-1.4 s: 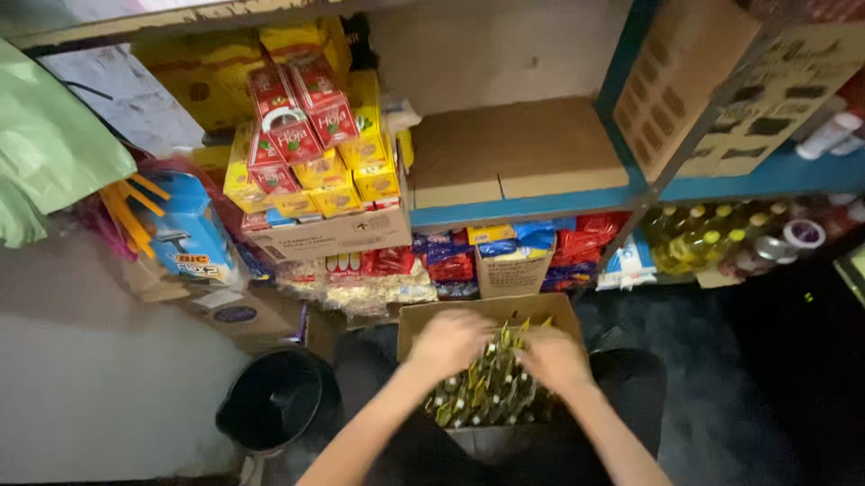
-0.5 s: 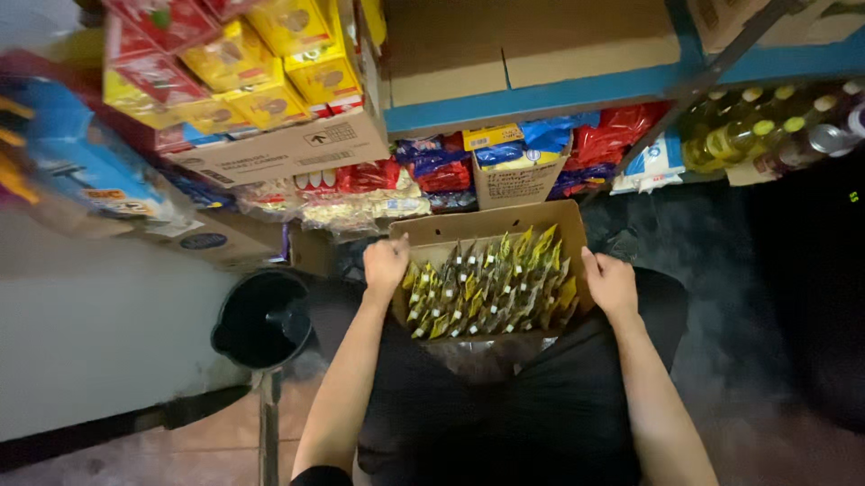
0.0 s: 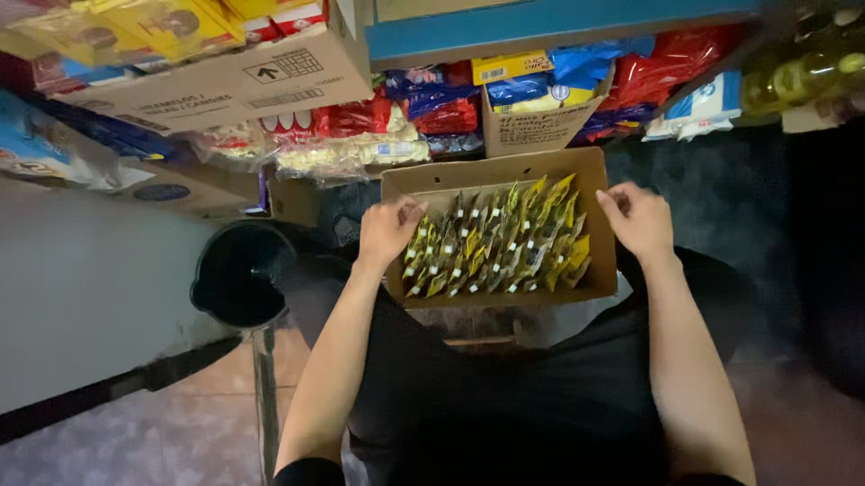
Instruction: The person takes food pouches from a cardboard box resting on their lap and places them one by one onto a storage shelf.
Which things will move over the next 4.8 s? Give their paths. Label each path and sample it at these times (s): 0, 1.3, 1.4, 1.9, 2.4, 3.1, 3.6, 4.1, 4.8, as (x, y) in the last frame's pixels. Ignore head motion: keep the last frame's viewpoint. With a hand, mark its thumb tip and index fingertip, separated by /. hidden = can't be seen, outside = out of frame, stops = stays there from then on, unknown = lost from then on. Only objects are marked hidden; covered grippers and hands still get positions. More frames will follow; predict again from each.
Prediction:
yellow-green Natura pouch: hidden hidden hidden hidden hidden hidden (535, 210) (510, 218) (529, 194)
left hand: (423, 208)/(417, 211) (439, 187)/(421, 210) (440, 186)/(422, 211) (480, 215)/(476, 220) (493, 202)/(486, 208) (499, 205)/(499, 209) (520, 211)/(518, 213) (464, 178)/(467, 164) (503, 201)/(512, 176)
right hand: (599, 193)/(607, 198) (581, 165)/(579, 171) (583, 166)/(574, 163) (609, 160)/(578, 147) (611, 161)/(586, 178) (604, 160)/(581, 157) (537, 231)/(535, 176) (497, 249)/(494, 227) (525, 190)/(519, 188)

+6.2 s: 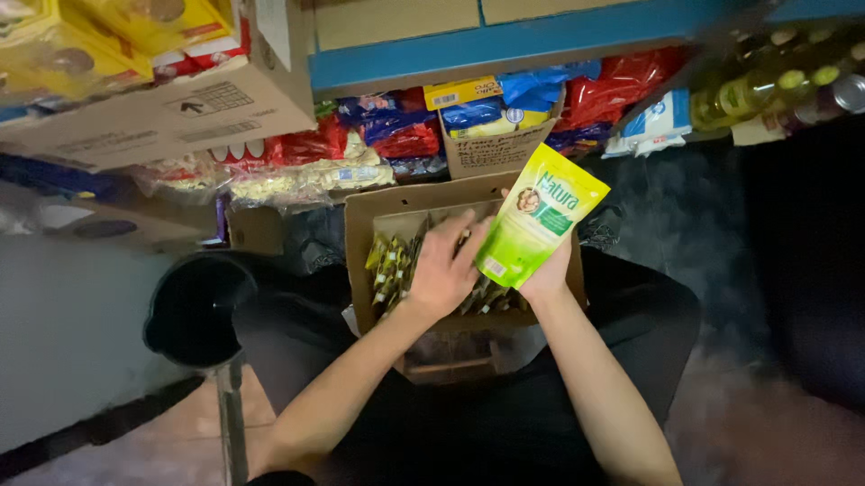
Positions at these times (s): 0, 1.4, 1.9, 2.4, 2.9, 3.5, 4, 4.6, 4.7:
yellow-green Natura pouch: (539, 216) (539, 218) (507, 200) (498, 212) (497, 211) (497, 219) (505, 222) (573, 200) (598, 185)
left hand: (479, 247)/(494, 225) (494, 263)/(488, 224) (471, 240)/(477, 228) (457, 238)/(463, 230) (468, 247)/(468, 230) (458, 235)/(462, 219) (496, 264)/(494, 235) (544, 231)/(539, 203) (553, 216)/(547, 192)
right hand: (572, 205)/(505, 189) (557, 204)/(503, 189) (501, 212)/(501, 199) (479, 225)/(492, 204) (482, 223)/(492, 205) (472, 243)/(485, 212) (484, 260)/(498, 198) (530, 225)/(538, 168) (546, 208)/(549, 158)

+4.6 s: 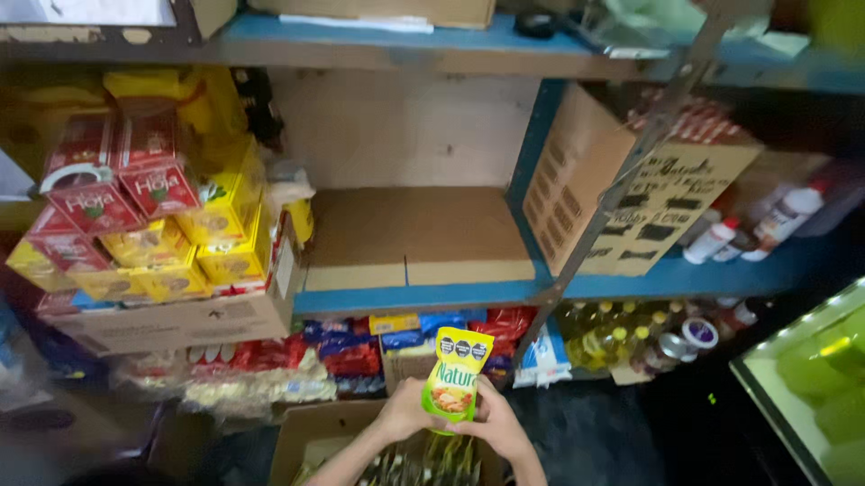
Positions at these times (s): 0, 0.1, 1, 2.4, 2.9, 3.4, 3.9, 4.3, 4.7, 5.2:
yellow-green Natura pouch: (456, 375) (466, 364) (502, 187) (505, 176) (507, 174) (512, 185) (512, 185) hidden hidden hidden
left hand: (458, 425)/(456, 403) (464, 411)/(460, 392) (491, 214)/(484, 213) (487, 202)/(477, 188) (498, 206)/(482, 185) (491, 217)/(484, 206) (474, 366)/(472, 349) (445, 437)/(440, 434) (453, 458)/(445, 466) (442, 477)/(439, 482)
right hand: (448, 419)/(454, 375) (459, 404)/(461, 367) (463, 374)/(469, 361) (448, 394)/(457, 383) (448, 400)/(457, 384) (460, 394)/(465, 378) (477, 396)/(488, 384) (487, 384)/(493, 375) (488, 379)/(493, 368) (484, 376)/(489, 367)

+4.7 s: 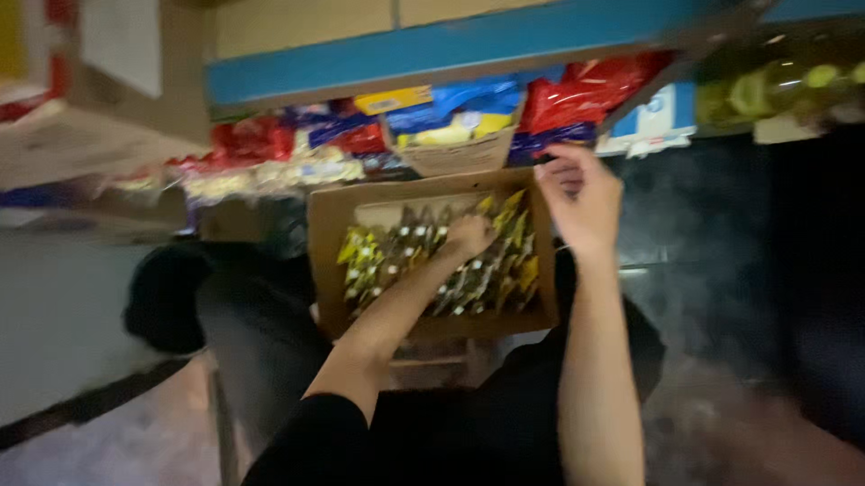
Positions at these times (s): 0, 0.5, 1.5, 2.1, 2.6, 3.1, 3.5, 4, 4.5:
yellow-green Natura pouch: hidden hidden (434, 243) (442, 234) (446, 243) (462, 224) (476, 189) (465, 199) (467, 199)
left hand: (494, 230)/(486, 234) (486, 238)/(482, 241) (419, 239)/(422, 242) (371, 218)/(355, 176) (403, 231)/(407, 222) (398, 215)/(405, 191) (435, 241)/(445, 205) (439, 230)/(438, 205) (440, 241)/(439, 225)
right hand: (537, 169)/(547, 152) (530, 167)/(541, 150) (434, 278)/(457, 197) (438, 276)/(417, 242) (480, 261)/(408, 251) (471, 223)/(436, 219) (479, 205)/(476, 191) (456, 214)/(459, 201) (455, 217)/(464, 196)

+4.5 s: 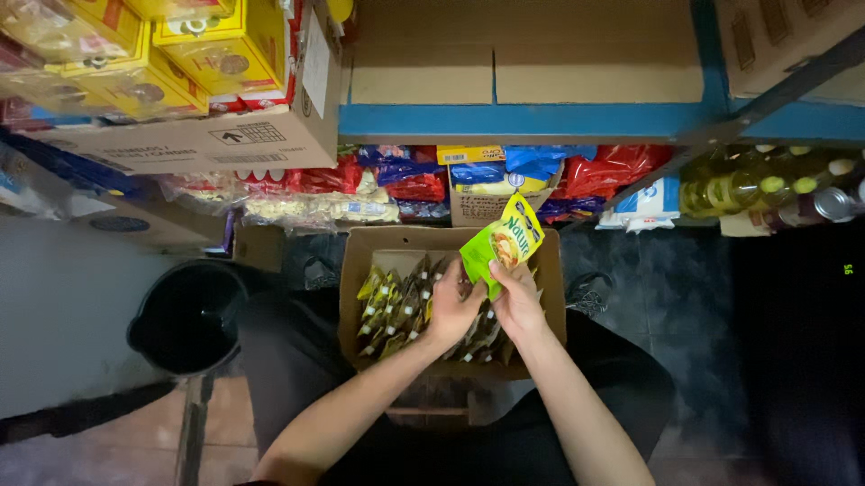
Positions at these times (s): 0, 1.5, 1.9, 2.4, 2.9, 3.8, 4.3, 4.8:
yellow-green Natura pouch: (503, 244) (515, 237) (487, 250) (545, 221) outside outside outside outside
left hand: (477, 278)/(476, 264) (491, 286)/(489, 246) (487, 295)/(485, 261) (529, 274)/(523, 230) (636, 66)/(641, 19) outside outside outside
right hand: (492, 259)/(498, 243) (488, 266)/(513, 231) (485, 297)/(497, 240) (587, 217)/(582, 217) (577, 210)/(576, 203) (568, 214)/(565, 209) (565, 216)/(561, 210) (563, 208)/(558, 206)

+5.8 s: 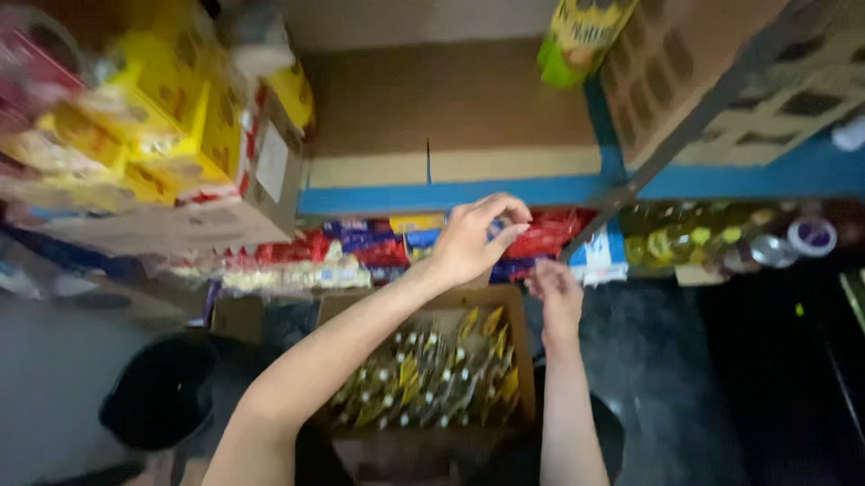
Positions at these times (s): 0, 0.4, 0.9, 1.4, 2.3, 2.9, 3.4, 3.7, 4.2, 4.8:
yellow-green Natura pouch: hidden hidden hidden hidden (461, 334) (391, 337) (401, 312) (405, 312) (407, 311) (412, 311)
left hand: (525, 225)/(527, 216) (488, 313)/(487, 309) (497, 336)/(493, 340) (493, 344)/(487, 343) (443, 333)/(442, 339) (375, 287)/(382, 285) (399, 347)/(383, 293) (397, 343)/(390, 317) (386, 343)/(390, 329) (397, 350)/(398, 337)
right hand: (538, 267)/(541, 263) (554, 268)/(555, 265) (553, 267)/(551, 264) (535, 269)/(534, 265) (484, 281)/(469, 288) (386, 377)/(386, 345) (403, 325)/(396, 325) (403, 317)/(399, 320) (396, 334)/(399, 314) (396, 339)/(405, 314)

